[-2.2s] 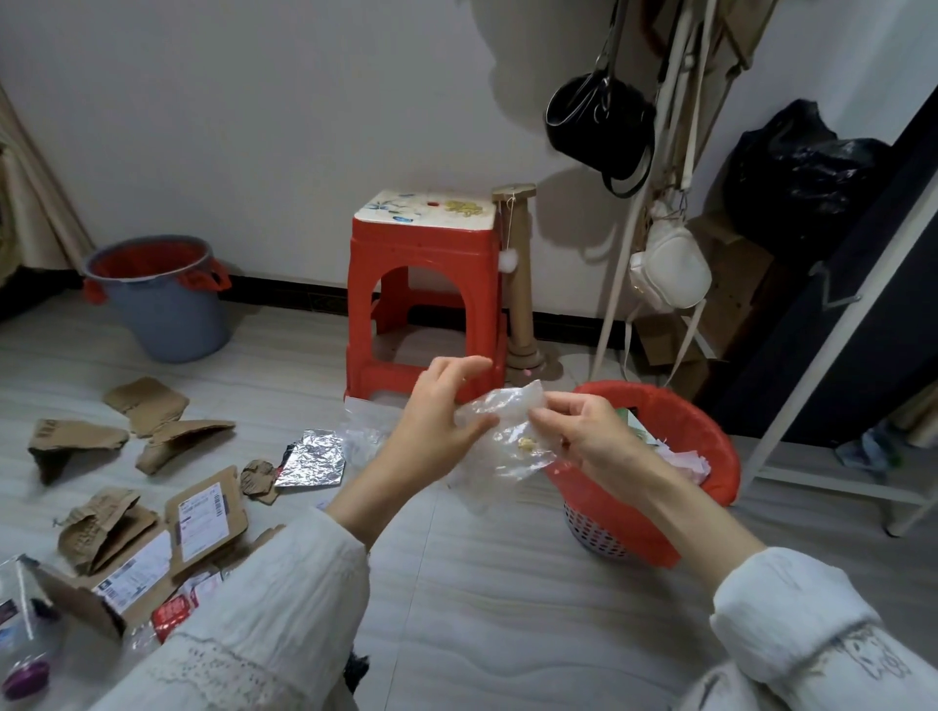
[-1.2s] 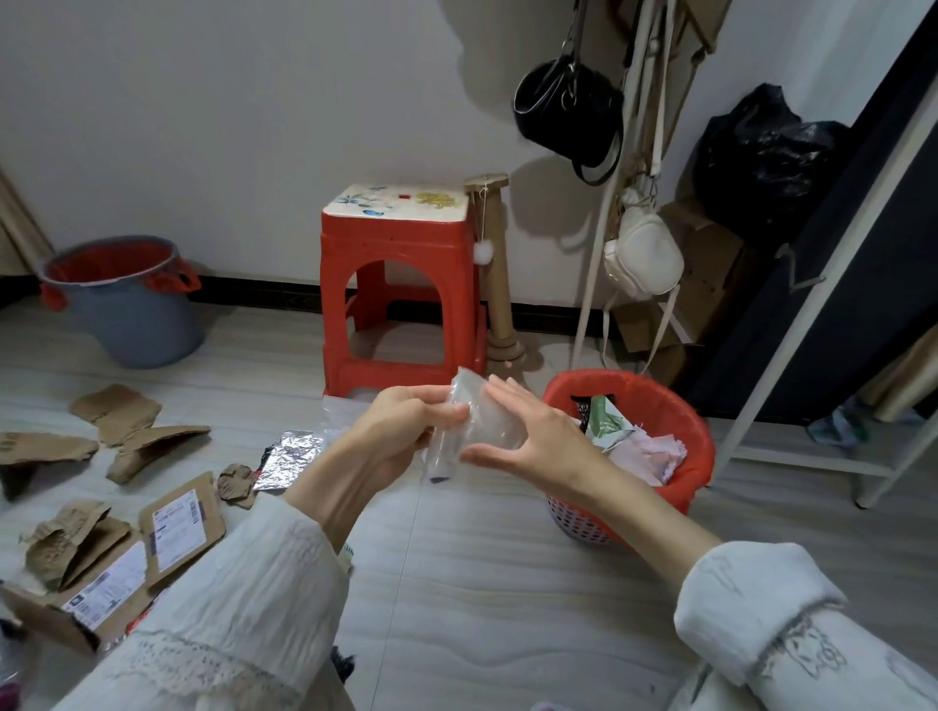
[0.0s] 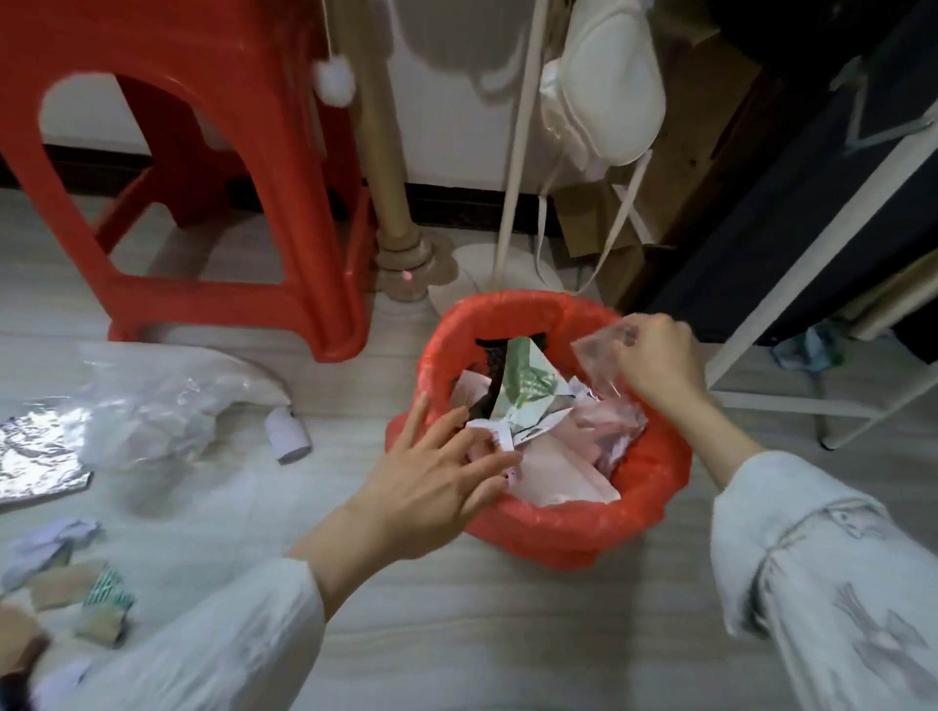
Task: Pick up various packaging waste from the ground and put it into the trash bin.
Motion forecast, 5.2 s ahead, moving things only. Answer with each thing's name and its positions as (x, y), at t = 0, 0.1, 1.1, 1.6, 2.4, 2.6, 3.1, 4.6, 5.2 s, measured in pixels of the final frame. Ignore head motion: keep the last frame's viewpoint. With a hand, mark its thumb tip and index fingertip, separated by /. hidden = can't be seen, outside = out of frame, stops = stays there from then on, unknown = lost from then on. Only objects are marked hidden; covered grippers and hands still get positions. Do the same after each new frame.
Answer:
small clear plastic wrapper: (604, 356) (590, 363) (550, 362) (544, 356) hidden hidden hidden hidden hidden
flat black package with white label: hidden hidden hidden hidden hidden outside outside outside (490, 336)
cardboard scraps with green tape: (88, 601) (88, 601) (88, 601) (88, 601) (88, 601) (88, 601) (88, 601) (45, 590) (574, 372)
left hand: (502, 471)/(505, 468) (502, 473)/(510, 473) (506, 474)/(516, 473) (510, 476)/(521, 464) (345, 471)/(378, 403) outside/(27, 497) outside outside (422, 386)/(510, 309)
right hand: (624, 337)/(610, 328) (611, 349)/(594, 345) (561, 368)/(533, 353) (557, 353)/(551, 343) (518, 359)/(486, 311) (250, 473)/(233, 367) outside (102, 573)/(87, 586) (607, 368)/(571, 368)

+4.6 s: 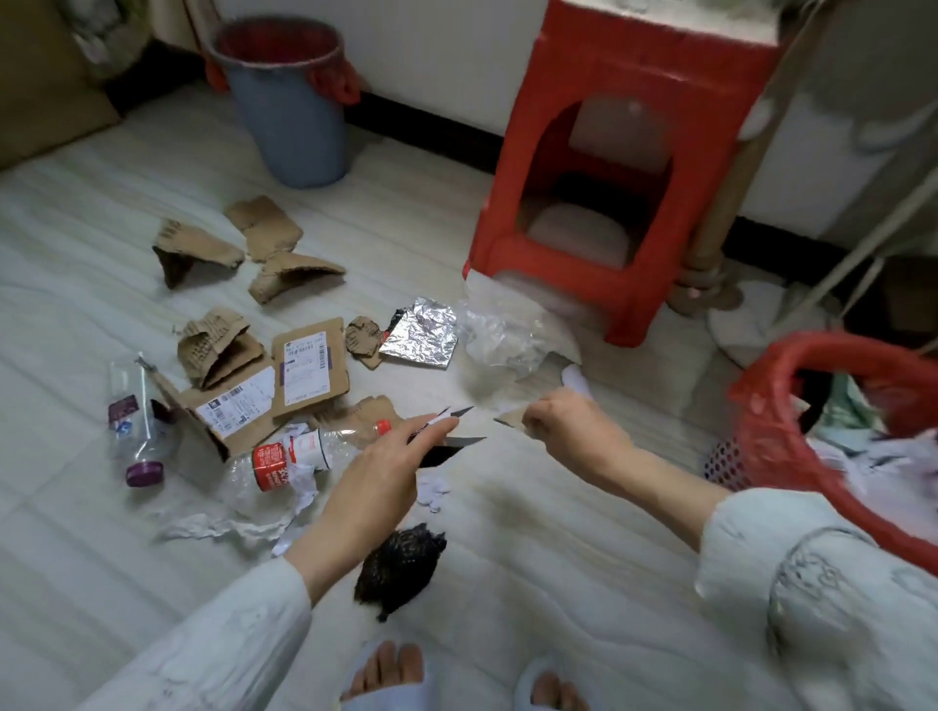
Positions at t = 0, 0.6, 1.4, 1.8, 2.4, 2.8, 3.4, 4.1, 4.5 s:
flat black package with white label: (444, 437) outside (912, 438) (867, 441) stops
cardboard scraps with green tape: (516, 419) outside outside stops
white paper scraps: (337, 526) (337, 526) (337, 526) (337, 526) (356, 501) (354, 524) (426, 477) (934, 388) (845, 400)
crumpled black plastic wrapper: (399, 567) (399, 567) (399, 567) (399, 567) (399, 567) (396, 579) (506, 493) outside (898, 418)
left hand: (382, 476)/(447, 420) outside (811, 428)/(861, 380) (475, 447)/(492, 409) (335, 545)/(378, 497) (344, 566)/(361, 542) (423, 475)/(420, 474) (880, 383)/(906, 381) (828, 392)/(850, 354)
right hand: (554, 425)/(537, 428) outside (905, 431)/(875, 406) (529, 473)/(531, 431) (400, 576)/(410, 496) (437, 604)/(421, 577) (522, 477)/(517, 468) outside outside

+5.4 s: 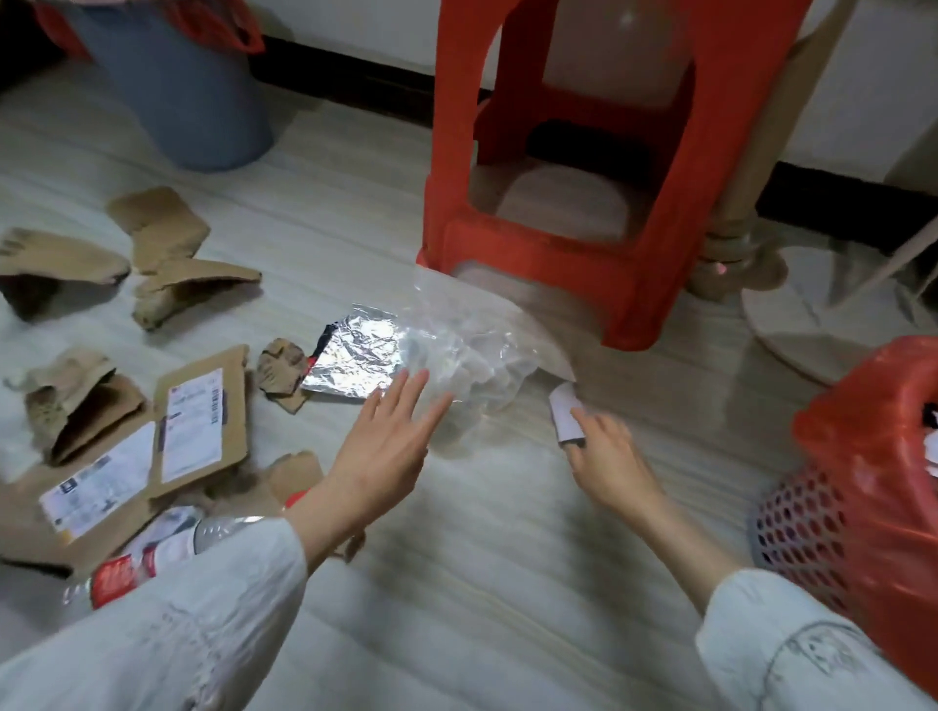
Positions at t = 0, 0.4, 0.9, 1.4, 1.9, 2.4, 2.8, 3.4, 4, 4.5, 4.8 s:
large translucent plastic bag: (476, 344) (488, 353) (470, 368) (684, 306) (768, 351) hidden hidden hidden hidden hidden hidden
small curled white label: (566, 412) (557, 403) (599, 452) outside hidden hidden hidden hidden hidden hidden hidden
left hand: (417, 437)/(448, 380) (475, 430)/(491, 380) (451, 440)/(479, 404) (703, 452)/(725, 370) (773, 515)/(853, 437) unknown
right hand: (569, 440)/(575, 405) (553, 441)/(551, 416) (619, 462)/(595, 431) outside outside unknown

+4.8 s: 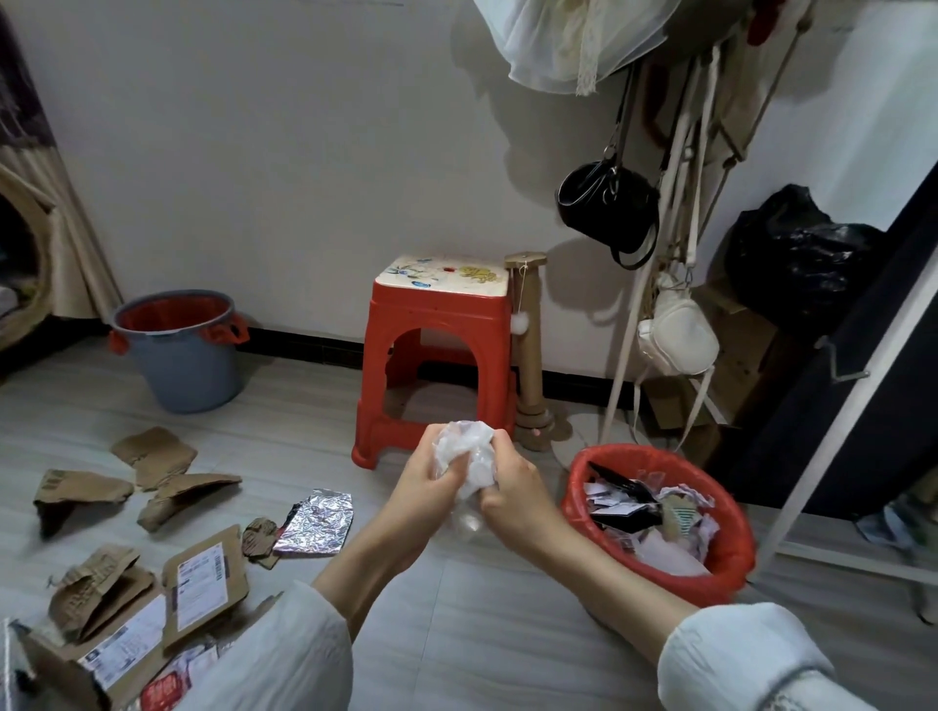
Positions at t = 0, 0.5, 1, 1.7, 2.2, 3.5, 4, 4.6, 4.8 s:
red-lined trash basket: (657, 528) (657, 528) (657, 528) (657, 528) (596, 540) (468, 511) (480, 516) stops
large translucent plastic bag: (466, 460) (487, 476) (523, 480) (686, 507) (623, 517) hidden hidden hidden hidden
left hand: (476, 446)/(480, 428) (491, 467)/(485, 447) (510, 517)/(523, 468) (601, 554)/(617, 527) (543, 547)/(552, 558) (390, 547)/(403, 518) (209, 580)/(231, 543) (203, 621)/(216, 606) (199, 635)/(214, 616)
right hand: (478, 471)/(470, 459) (496, 464)/(488, 490) (515, 478)/(504, 478) (706, 522)/(694, 501) (635, 534)/(624, 530) (468, 511)/(462, 511) (287, 542)/(273, 504) (300, 561)/(305, 529) (293, 571)/(307, 545)

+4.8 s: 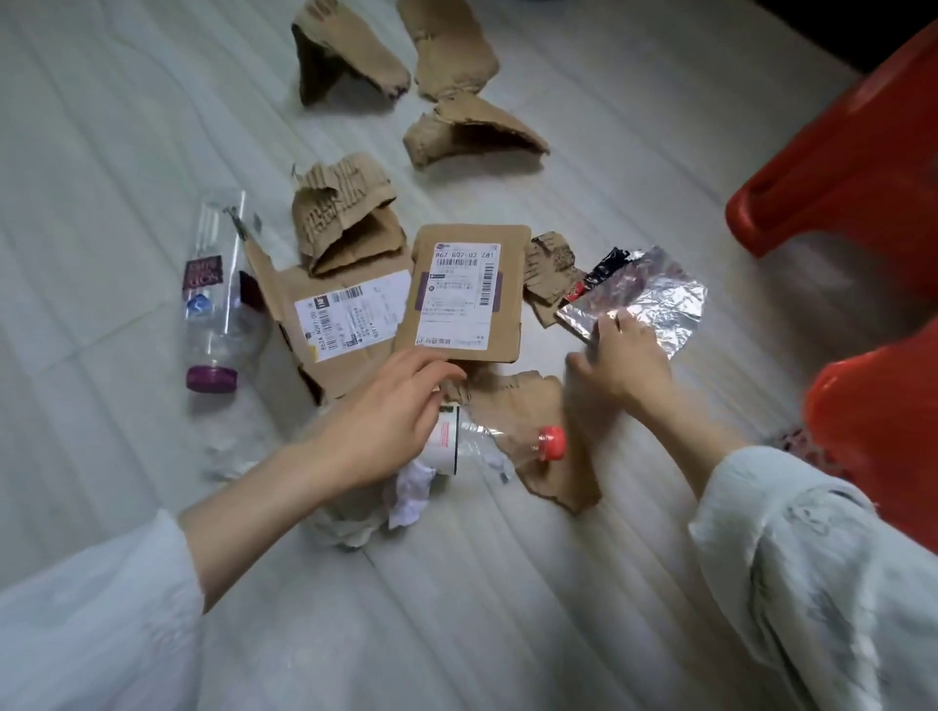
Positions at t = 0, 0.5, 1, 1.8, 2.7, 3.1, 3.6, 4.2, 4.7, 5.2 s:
silver foil wrapper: (642, 301) (609, 372) (615, 368) outside outside outside outside outside stops
crumpled white paper: (410, 491) (410, 491) (405, 462) (929, 367) outside outside outside outside stops
clear bottle with red label and cap: (451, 440) (451, 440) (444, 440) (700, 690) stops
left hand: (438, 388)/(462, 368) (409, 435)/(426, 405) (408, 507)/(411, 404) (914, 210)/outside outside outside outside outside (322, 491)/(381, 449) (374, 531)/(329, 470)
right hand: (571, 352)/(601, 322) (570, 408)/(618, 375) (637, 411)/(638, 397) outside outside outside outside outside (569, 508)/(548, 460) (496, 493)/(491, 474)

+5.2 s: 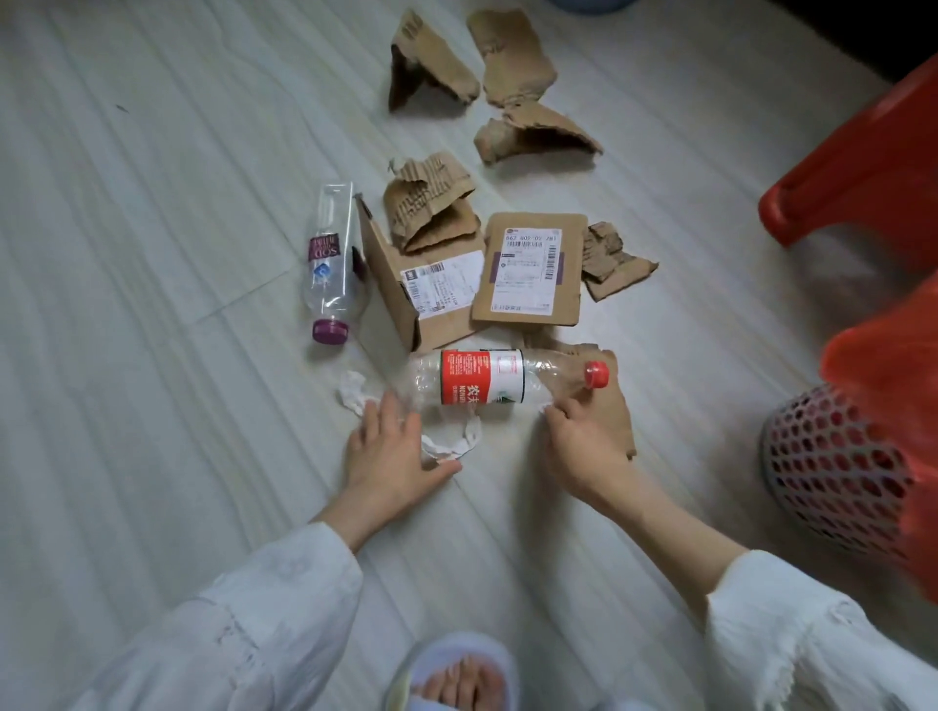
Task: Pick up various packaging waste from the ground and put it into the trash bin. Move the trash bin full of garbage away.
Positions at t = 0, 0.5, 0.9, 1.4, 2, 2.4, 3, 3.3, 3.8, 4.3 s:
red-lined trash basket: (865, 432) (865, 432) (865, 432) (865, 432) (865, 432) (865, 432) (865, 432) (914, 461) outside hidden
twisted white tissue strip: (440, 444) (448, 450) (484, 447) (906, 367) outside outside stops
left hand: (458, 457)/(418, 411) (440, 460)/(434, 461) (446, 481)/(471, 439) (788, 424)/(804, 300) outside outside outside outside unknown
right hand: (556, 431)/(550, 419) (562, 536)/(546, 500) (583, 460)/(566, 445) outside outside outside outside outside unknown

